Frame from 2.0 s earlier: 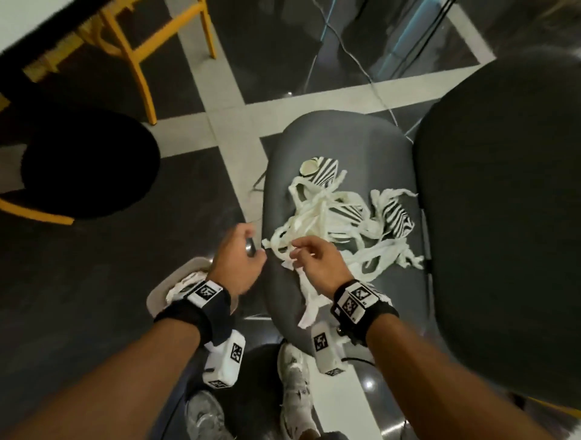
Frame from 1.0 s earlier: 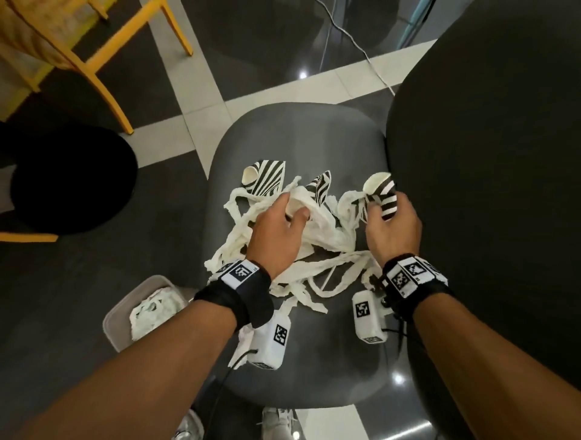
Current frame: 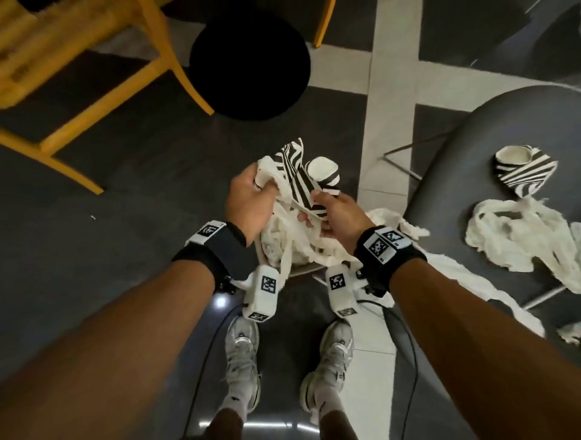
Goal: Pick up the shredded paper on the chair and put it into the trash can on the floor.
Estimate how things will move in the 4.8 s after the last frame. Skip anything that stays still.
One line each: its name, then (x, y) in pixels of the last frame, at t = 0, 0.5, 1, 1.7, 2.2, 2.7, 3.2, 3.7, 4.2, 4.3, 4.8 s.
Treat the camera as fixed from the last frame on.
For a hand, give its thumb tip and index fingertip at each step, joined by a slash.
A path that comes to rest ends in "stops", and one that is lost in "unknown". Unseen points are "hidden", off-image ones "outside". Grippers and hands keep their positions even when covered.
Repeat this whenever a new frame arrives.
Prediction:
small beige trash can: (292, 252) (292, 252) (292, 252) (277, 233) (280, 232) (274, 220) (266, 203) (266, 203) (279, 236) (282, 235) (299, 240)
large bunch of white paper strips: (289, 222) (290, 245) (296, 248) (275, 237) (276, 234) (273, 224) (264, 212) (267, 210) (273, 240) (276, 237) (283, 241)
flattened zebra-striped paper cup: (294, 172) (280, 221) (275, 219) stops
left hand: (278, 185)/(283, 171) (277, 245)/(281, 217) (264, 243)/(253, 213) (248, 246)/(243, 235) (243, 246)/(245, 237) (238, 241)/(238, 233) (239, 220)/(232, 216) (239, 220)/(236, 215) (249, 251)/(248, 244) (253, 252)/(252, 245) (254, 244)/(250, 234)
right hand: (311, 191)/(303, 200) (304, 251)/(309, 221) (331, 235)/(332, 228) (290, 254)/(290, 228) (270, 258)/(274, 255) (281, 243)/(272, 231) (308, 260)/(313, 247) (311, 225)/(311, 224) (292, 236)/(287, 230) (275, 255)/(272, 251) (296, 244)/(291, 232)

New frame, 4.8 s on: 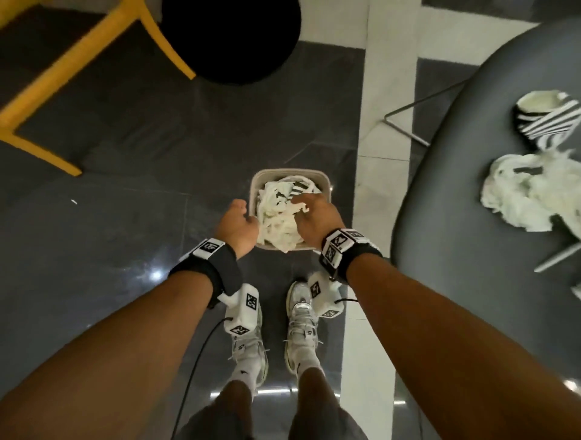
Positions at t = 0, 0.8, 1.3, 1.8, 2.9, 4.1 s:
large bunch of white paper strips: (283, 213) (347, 195) stops
small bunch of white paper strips: (531, 191) (531, 191) (519, 188) (517, 189) (471, 179) (286, 204)
crushed zebra-striped paper cup: (547, 118) (547, 118) (555, 111) (565, 173) (505, 152) (277, 208)
white plastic fork: (557, 258) (557, 258) outside hidden hidden (292, 187)
left hand: (251, 218)/(247, 207) (535, 228)/outside (537, 186)/(579, 113) (552, 186)/(561, 173) (496, 146)/(492, 143) (260, 220)/(270, 195)
right hand: (298, 215)/(292, 203) (573, 258)/outside outside (561, 184)/(565, 169) (508, 174)/(500, 174) (280, 227)/(288, 191)

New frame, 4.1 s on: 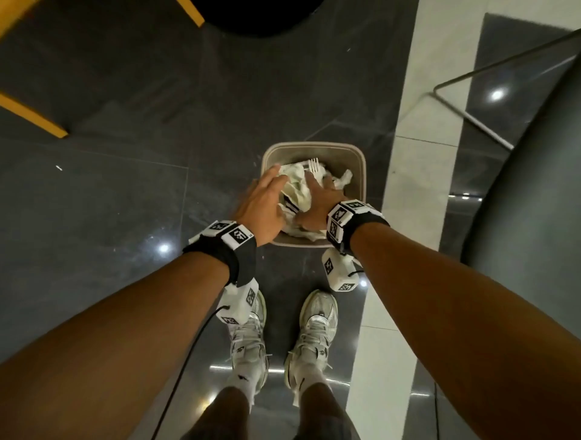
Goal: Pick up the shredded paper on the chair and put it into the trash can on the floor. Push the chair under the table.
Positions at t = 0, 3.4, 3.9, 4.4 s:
small bunch of white paper strips: (304, 191) (367, 244) stops
left hand: (272, 209)/(286, 177) outside unknown

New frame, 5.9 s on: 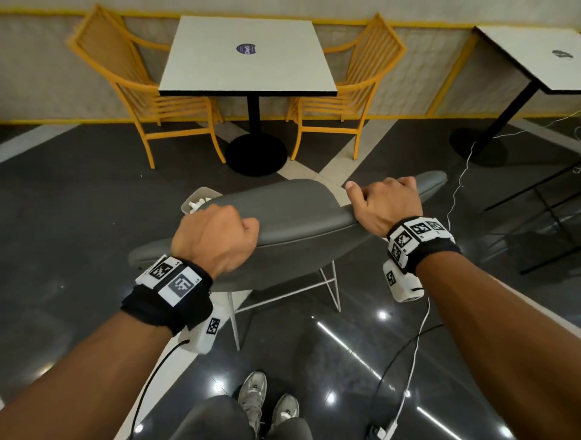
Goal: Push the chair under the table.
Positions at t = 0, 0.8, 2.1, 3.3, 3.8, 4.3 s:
gray padded chair: (290, 236) (268, 232) (257, 171) (256, 135) (253, 127) (252, 127)
left hand: (243, 216)/(227, 240) (184, 204)/(171, 227) (184, 94)/(176, 112) (195, 43)/(188, 58) (192, 34)/(186, 48) (190, 35)/(185, 50)
right hand: (350, 185)/(374, 218) (333, 188)/(354, 210) (295, 93)/(307, 109) (286, 44)/(298, 59) (282, 36)/(293, 49) (280, 37)/(291, 52)

